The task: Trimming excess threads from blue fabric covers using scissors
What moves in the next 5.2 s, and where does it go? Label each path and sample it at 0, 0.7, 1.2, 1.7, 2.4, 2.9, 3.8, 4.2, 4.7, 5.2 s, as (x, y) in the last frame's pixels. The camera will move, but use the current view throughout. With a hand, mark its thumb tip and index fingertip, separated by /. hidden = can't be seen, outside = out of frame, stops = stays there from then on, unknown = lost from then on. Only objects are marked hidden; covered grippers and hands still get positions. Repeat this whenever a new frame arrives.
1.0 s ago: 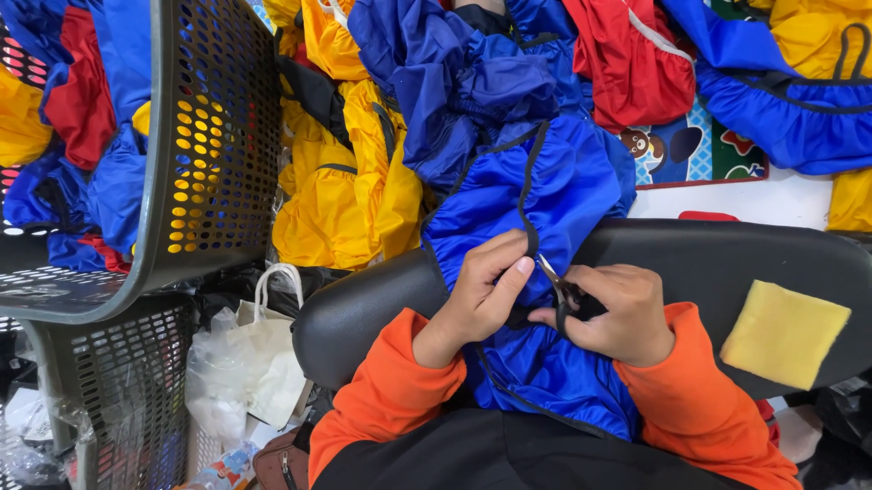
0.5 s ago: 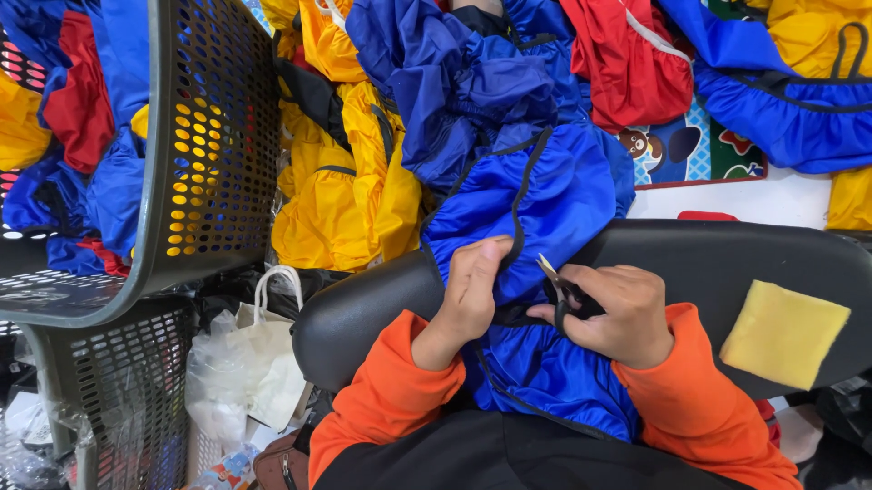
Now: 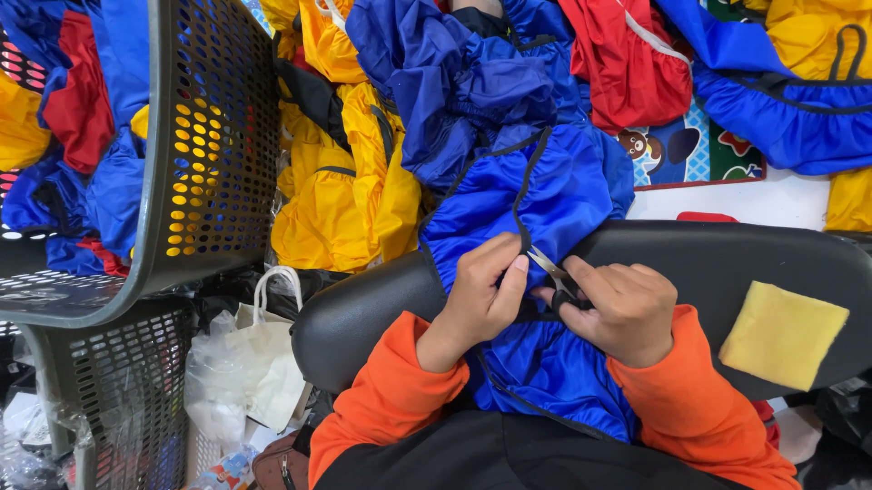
blue fabric cover with black trim: (538, 252) (538, 251) (536, 260) (536, 272) (537, 274) (538, 277) (536, 277) (539, 274) (537, 281) (522, 291)
black-handled scissors: (559, 282) (559, 279) (563, 281) (565, 290) (565, 287) (567, 284) (568, 285) (599, 291) (583, 266) (544, 298)
left hand: (521, 253)/(527, 278) (521, 253)/(527, 279) (523, 252)/(526, 280) (531, 256)/(546, 271) (537, 259)/(537, 245) (542, 261)/(542, 248) (546, 265)/(546, 252) (530, 252)/(535, 242) (513, 240)/(511, 189) (483, 241)/(466, 169)
right hand: (571, 287)/(567, 267) (566, 286)/(563, 265) (547, 289)/(562, 273) (535, 305)/(568, 281) (540, 291)/(569, 275) (540, 291)/(569, 275) (544, 285)/(570, 276) (555, 293)/(575, 277) (548, 280)/(561, 262) (520, 329)/(534, 280)

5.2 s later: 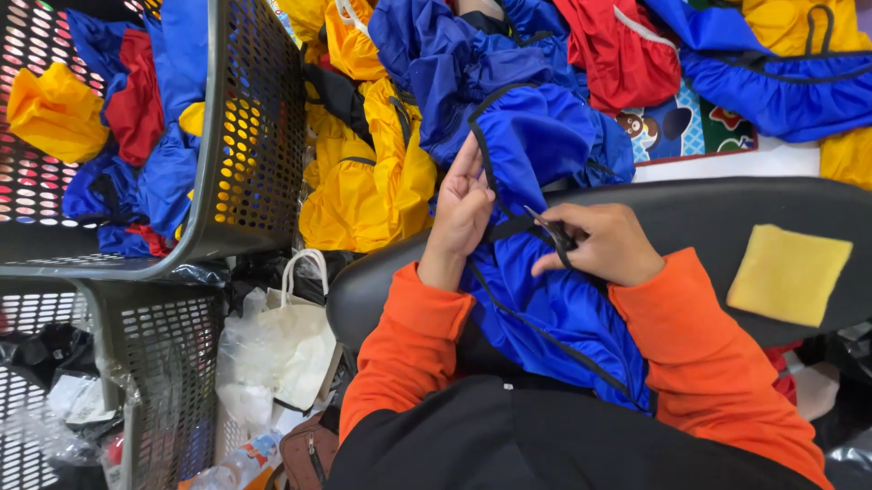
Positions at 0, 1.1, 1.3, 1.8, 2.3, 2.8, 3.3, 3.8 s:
blue fabric cover with black trim: (534, 234) (526, 235) (525, 232) (524, 228) (512, 228) (528, 230) (533, 227) (539, 235)
black-handled scissors: (555, 235) (701, 378) (697, 382) (658, 375) (616, 310) (647, 289) (642, 282) (839, 343)
left hand: (496, 194)/(477, 130) (507, 273)/(450, 230) (521, 291)/(476, 240) (552, 334)/(528, 274) (550, 300)/(526, 281) (569, 291)/(561, 284) (545, 270)/(530, 271) (533, 276)/(519, 277)
right hand: (534, 266)/(545, 220) (681, 340)/(706, 344) (683, 337)/(702, 348) (631, 340)/(648, 331) (588, 336)/(587, 327) (623, 315)/(606, 301) (621, 318)/(598, 284) (765, 321)/(820, 318)

